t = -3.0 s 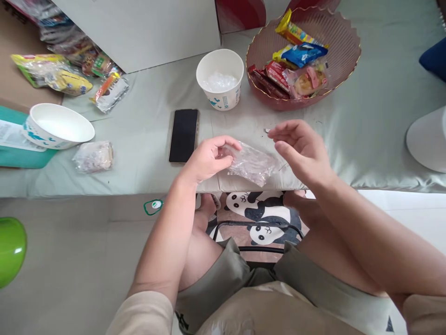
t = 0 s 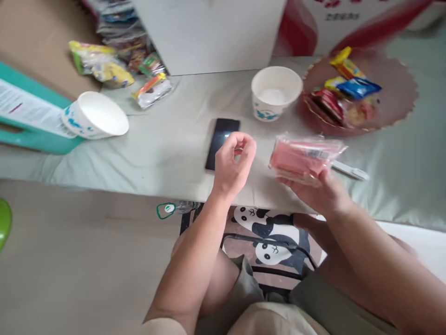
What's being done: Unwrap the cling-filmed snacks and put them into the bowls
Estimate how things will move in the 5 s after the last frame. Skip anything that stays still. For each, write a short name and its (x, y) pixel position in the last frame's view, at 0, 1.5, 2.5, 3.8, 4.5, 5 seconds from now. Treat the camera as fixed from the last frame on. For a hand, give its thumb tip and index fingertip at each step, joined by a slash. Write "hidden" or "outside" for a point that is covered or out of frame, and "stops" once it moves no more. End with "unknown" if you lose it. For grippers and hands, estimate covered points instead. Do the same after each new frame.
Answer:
pink snack packet bundle: (301, 160) (286, 134) (309, 175) (301, 162) (299, 164) (295, 166)
clear cling film sheet: (304, 160) (288, 133) (327, 150) (303, 160) (306, 175) (310, 180)
white utility knife: (345, 169) (317, 167) hidden (357, 175) stops
left hand: (259, 139)/(253, 145) (303, 144)/(273, 119) (312, 183)/(302, 142) (314, 175)/(287, 132) (313, 175)/(292, 137) (307, 175)/(288, 137)
right hand: (316, 169)/(288, 155) (316, 176)/(308, 187) (362, 152)/(354, 153) (313, 180)/(317, 173) (334, 170)/(323, 177) (333, 169)/(336, 176)

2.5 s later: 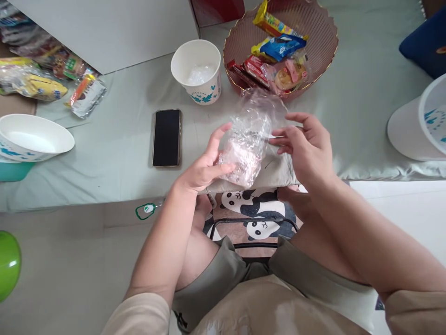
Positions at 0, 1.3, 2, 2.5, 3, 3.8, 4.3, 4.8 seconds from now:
pink snack packet bundle: (241, 157) (232, 148) (233, 149) (233, 152) (226, 154) (230, 154) (230, 153) (233, 152)
clear cling film sheet: (254, 128) (233, 146) (241, 161) (246, 165) (231, 141) (226, 131) (228, 136) (215, 142)
left hand: (233, 166)/(227, 125) (238, 158)/(214, 118) (240, 158)/(219, 122) (239, 158)/(218, 123) (217, 150)/(196, 127) (236, 163)/(240, 153) (196, 140)/(193, 141) (167, 138)/(164, 144)
right hand: (282, 124)/(281, 126) (237, 163)/(249, 154) (257, 149)/(254, 157) (256, 147)/(262, 154) (281, 145)/(276, 134) (250, 165)/(239, 162) (251, 166)/(249, 154) (247, 166)/(250, 142)

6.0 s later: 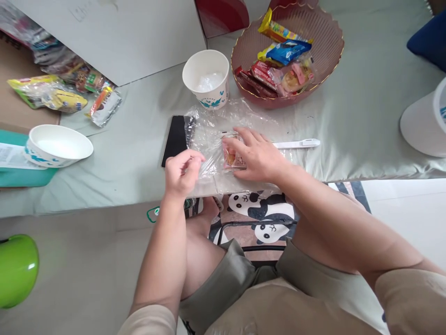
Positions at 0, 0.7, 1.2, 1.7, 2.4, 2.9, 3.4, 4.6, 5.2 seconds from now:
pink snack packet bundle: (233, 153) (246, 141) (295, 122) (300, 87) (308, 40) stops
clear cling film sheet: (220, 135) (231, 154) (242, 155) (240, 155) (241, 156) (248, 153) (248, 155) (245, 144) (253, 140)
left hand: (198, 157)/(204, 163) (221, 178)/(225, 156) (227, 173)/(233, 155) (251, 182)/(248, 149) (250, 181)/(247, 149) (255, 177)/(245, 146) (247, 161)/(222, 135) (250, 162)/(222, 134) (214, 139)/(193, 114)
right hand: (239, 168)/(223, 141) (238, 165)/(233, 131) (298, 113)/(270, 107) unknown

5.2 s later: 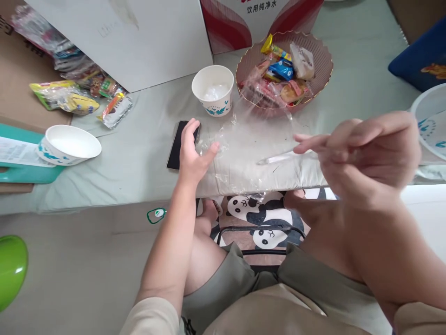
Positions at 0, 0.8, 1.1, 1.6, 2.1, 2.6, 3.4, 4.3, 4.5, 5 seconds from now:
clear cling film sheet: (254, 144) (288, 215) (291, 188) (243, 158) (248, 169) (267, 162) (253, 167) (254, 156) (255, 169) (274, 175)
left hand: (218, 143)/(200, 120) (216, 139)/(244, 160) (243, 181)/(241, 180) (207, 152)/(208, 154) unknown
right hand: (327, 161)/(351, 160) (302, 132)/(307, 117) (309, 122)/(317, 108) (293, 180)/(272, 168) (289, 170)/(294, 172) (295, 135)/(305, 138) (285, 131)/(289, 133) (241, 201)/(237, 204) (255, 206)/(253, 209) (286, 196)/(288, 167)

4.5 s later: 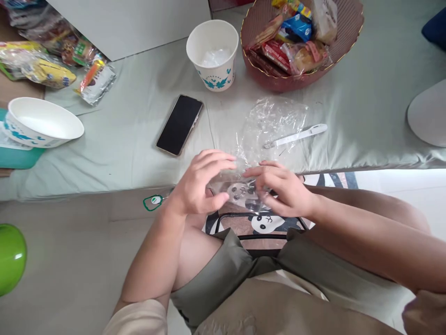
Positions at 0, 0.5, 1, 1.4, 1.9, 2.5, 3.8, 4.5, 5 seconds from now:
clear cling film sheet: (261, 149) (283, 156) (273, 145) (266, 141) (266, 142) (261, 150) (257, 155) (216, 27) hidden
left hand: (231, 194)/(234, 172) (262, 166)/(267, 169) (254, 149)/(253, 169) (247, 154)/(232, 125) (251, 178)/(257, 158) (235, 150)/(235, 139) (250, 153)/(248, 150) (210, 117)/(207, 112) (169, 123)/(170, 126)
right hand: (259, 191)/(257, 194) (299, 178)/(300, 146) (295, 152)/(300, 132) (282, 140)/(293, 110) (276, 168)/(272, 170) (281, 146)/(283, 124) (264, 153)/(263, 152) (228, 52)/(224, 47) (204, 69)/(211, 71)

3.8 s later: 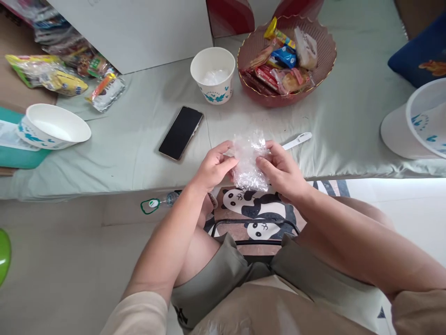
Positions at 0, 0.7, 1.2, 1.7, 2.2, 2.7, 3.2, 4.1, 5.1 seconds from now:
clear cling film sheet: (249, 162) (216, 58) hidden hidden hidden hidden hidden hidden hidden
white paper bowl with teal print: (54, 128) (54, 128) (54, 128) (54, 128) (54, 128) (54, 128) (54, 128) (54, 128) (17, 53)
yellow snack packets: (49, 75) (49, 75) (49, 75) (49, 75) (49, 75) (49, 75) (70, 91) (77, 120) (44, 125)
orange, white and green snack packets: (107, 87) (107, 87) (107, 87) (107, 87) (107, 87) (107, 87) (107, 87) (123, 118) (134, 120)
left hand: (243, 161)/(242, 157) (209, 128)/(206, 124) (173, 132)/(173, 135) (170, 130)/(171, 138) (200, 132)/(201, 141) (63, 76)/(65, 69) (73, 83)/(47, 61) (78, 115)/(64, 92) outside
right hand: (255, 161)/(255, 160) (226, 76)/(222, 73) (206, 86)/(212, 88) unknown

